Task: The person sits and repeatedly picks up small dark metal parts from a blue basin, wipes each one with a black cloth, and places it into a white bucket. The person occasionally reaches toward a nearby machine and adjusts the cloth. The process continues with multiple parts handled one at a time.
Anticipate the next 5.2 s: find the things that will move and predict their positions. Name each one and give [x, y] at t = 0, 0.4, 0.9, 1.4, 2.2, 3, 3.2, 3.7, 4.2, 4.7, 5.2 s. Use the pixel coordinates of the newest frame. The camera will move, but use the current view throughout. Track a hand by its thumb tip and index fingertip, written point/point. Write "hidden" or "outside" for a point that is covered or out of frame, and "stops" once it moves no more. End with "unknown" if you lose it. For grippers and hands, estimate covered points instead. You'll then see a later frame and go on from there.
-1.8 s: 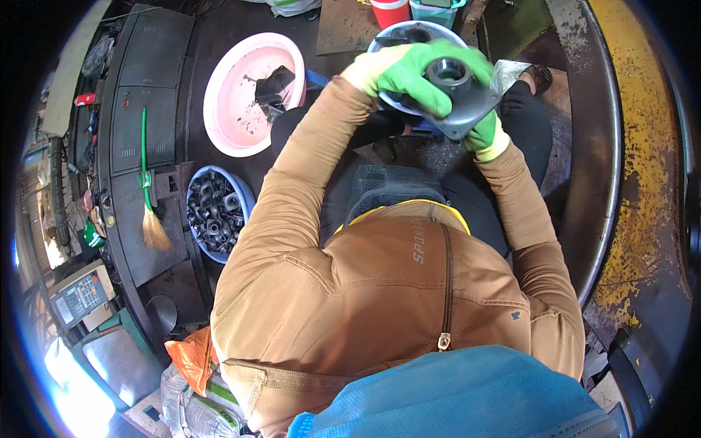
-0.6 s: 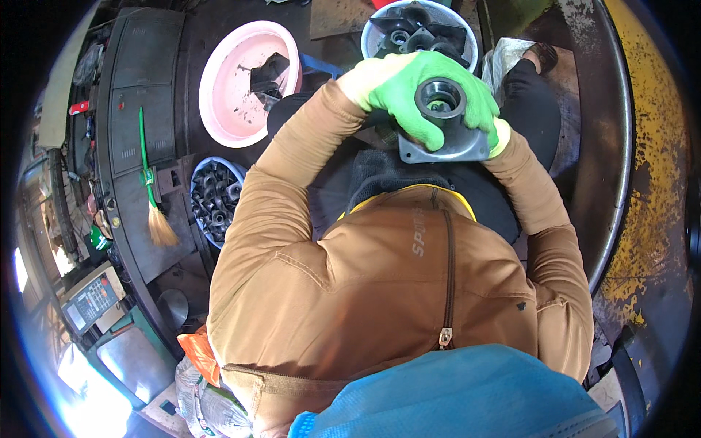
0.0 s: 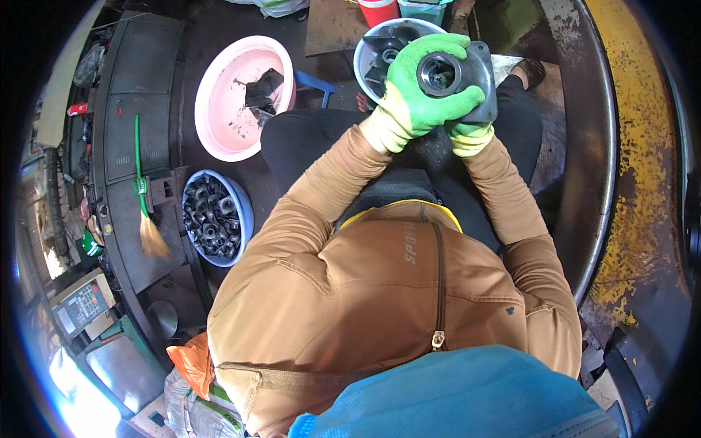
black square-flanged horn part: [451, 81] [446, 99] [430, 88] [388, 35] [407, 53] [387, 123] [387, 129] [384, 126] [388, 100] [405, 56] [397, 30]
black and green trimming knife: hidden hidden hidden [457, 86] [446, 110] [429, 104] [424, 102] [413, 98] [413, 91] [416, 66] [438, 142]
left hand: [471, 100]/[461, 60] [463, 128]/[474, 85] [416, 97]/[444, 73] [410, 44]/[393, 17] [428, 65]/[400, 24] [384, 130]/[400, 114] [385, 137]/[403, 125] [384, 138]/[397, 124] [392, 112]/[403, 82] [406, 68]/[406, 42] [404, 64]/[418, 35]
right hand: [452, 72]/[439, 52] [427, 129]/[420, 89] [436, 96]/[412, 108] [459, 48]/[447, 48] [435, 62]/[425, 55] [421, 96]/[414, 84] [422, 101]/[415, 89] [424, 108]/[412, 95] [425, 97]/[415, 88] [421, 74]/[416, 66] [418, 69]/[410, 83]

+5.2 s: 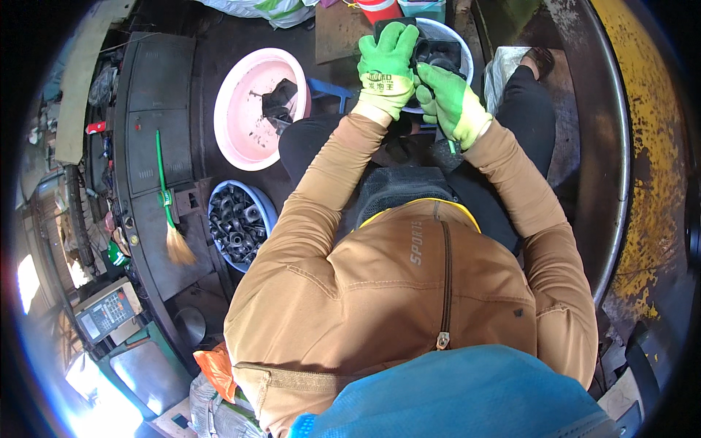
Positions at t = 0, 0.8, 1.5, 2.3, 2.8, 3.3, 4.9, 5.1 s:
black square-flanged horn part: [396, 31] [383, 48] [350, 51] [306, 203] [322, 226] [327, 235] hidden hidden
black and green trimming knife: [449, 138] [466, 79] [469, 82] [473, 88] [491, 83] [495, 87] [484, 57] [483, 62]
left hand: [409, 63]/[418, 33] [421, 64]/[403, 36] [394, 68]/[347, 36] [309, 207]/[306, 205] [316, 227]/[321, 226] [319, 240]/[328, 236] [384, 79]/[383, 68] [417, 84]/[410, 79]
right hand: [422, 67]/[416, 82] [474, 44]/[459, 50] [469, 48]/[456, 51] [459, 54]/[451, 64] [483, 56]/[479, 66] [483, 68]/[482, 72] [479, 30]/[465, 33] [479, 35]/[465, 38]

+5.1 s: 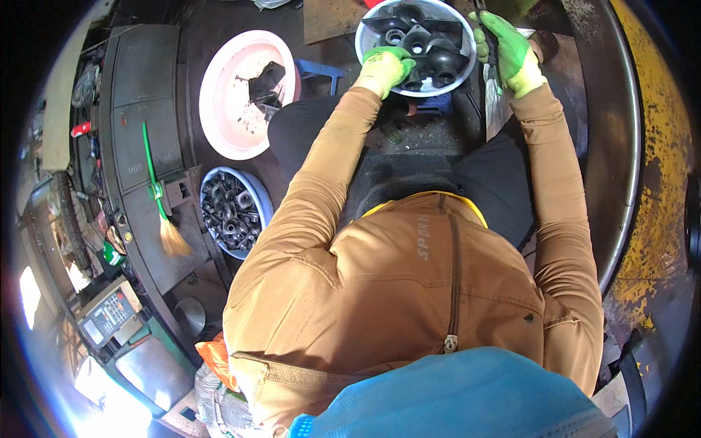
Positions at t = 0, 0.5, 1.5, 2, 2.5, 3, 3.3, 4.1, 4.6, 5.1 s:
black square-flanged horn part: [414, 72] [404, 44] [421, 65] [417, 100] [443, 36] [440, 44] [433, 67] [433, 44] [431, 73] [428, 68]
black and green trimming knife: [490, 46] [458, 88] hidden hidden hidden hidden hidden hidden hidden hidden
left hand: [416, 65]/[408, 59] [399, 59]/[383, 24] [448, 74]/[431, 33] [435, 121]/[450, 82] [448, 62]/[425, 2] [464, 51]/[442, 17] [456, 80]/[454, 41] [460, 55]/[441, 21] [453, 93]/[455, 53] [431, 85]/[454, 37]
right hand: [486, 17]/[470, 19] [432, 32]/[423, 31] [407, 85]/[409, 41] [415, 116]/[398, 67] [423, 53]/[427, 16] [423, 57]/[422, 23] [423, 94]/[415, 40] [424, 55]/[430, 16] [424, 107]/[413, 57] [419, 84]/[404, 46]

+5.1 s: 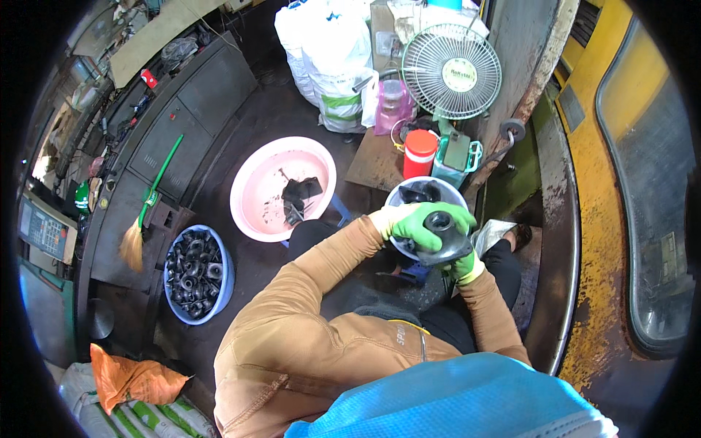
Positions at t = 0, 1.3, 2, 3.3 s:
black square-flanged horn part: [441, 235] [438, 242] [448, 235] [429, 186]
left hand: [439, 246]/[462, 220] [427, 259]/[457, 246] [456, 248]/[464, 224] [435, 201]/[422, 168]
right hand: [428, 245]/[428, 217] [418, 259]/[422, 225] [429, 252]/[436, 223] [487, 211]/[476, 212]

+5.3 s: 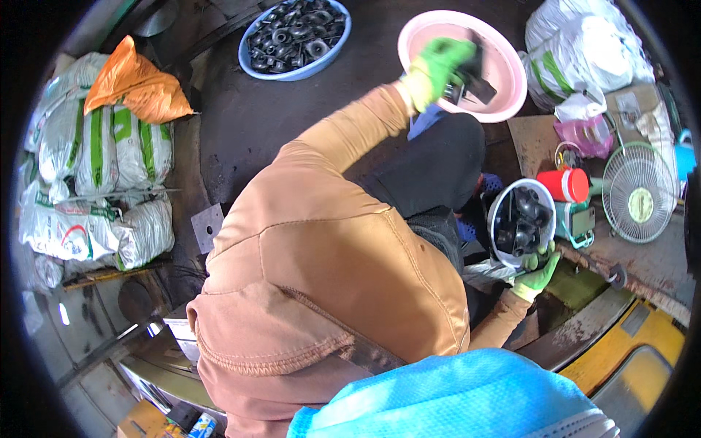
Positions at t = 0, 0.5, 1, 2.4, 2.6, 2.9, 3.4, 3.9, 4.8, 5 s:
black square-flanged horn part: [469, 57] [333, 143] [320, 108] hidden hidden hidden hidden hidden hidden hidden
black square-flanged horn part: hidden hidden hidden hidden hidden [519, 205] [552, 215] [556, 270] [535, 281] [544, 274]
black and green trimming knife: [539, 261] [521, 271] [518, 284] [536, 283] [543, 278] [542, 282] [554, 266] hidden hidden hidden
left hand: [468, 60]/[468, 55] [327, 139]/[327, 141] [315, 104]/[315, 109] [404, 92]/[409, 92] [505, 124]/[510, 115] [530, 205]/[535, 182] [548, 228]/[563, 196] [554, 286]/[569, 261] [523, 291]/[538, 296] [531, 279]/[551, 289]
right hand: [558, 256]/[549, 242] [543, 257]/[533, 252] [540, 267]/[530, 262] [554, 274]/[552, 265] [558, 275]/[559, 265] [558, 280]/[556, 268] [554, 263]/[552, 255] [533, 250]/[551, 247] [514, 270]/[530, 248] [517, 264]/[543, 249]

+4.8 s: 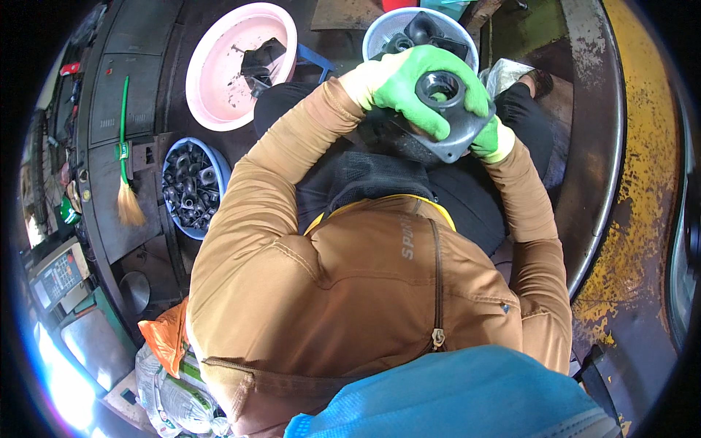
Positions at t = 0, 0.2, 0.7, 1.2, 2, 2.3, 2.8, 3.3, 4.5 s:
black square-flanged horn part: [445, 107] [446, 85] [461, 74] [449, 90] [467, 64] [459, 72] [457, 58] [455, 78] [465, 71]
left hand: [445, 135]/[475, 108] [440, 112]/[481, 78] [475, 91]/[478, 53] [455, 114]/[473, 85] [482, 81]/[473, 44] [481, 89]/[473, 50] [474, 69]/[464, 40] [472, 95]/[477, 57] [480, 86]/[476, 51]
right hand: [439, 114]/[425, 77] [434, 106]/[433, 60] [432, 84]/[438, 49] [428, 117]/[423, 77] [437, 71]/[445, 41] [435, 93]/[440, 54] [443, 68]/[447, 42] [433, 101]/[435, 57] [439, 74]/[447, 42]

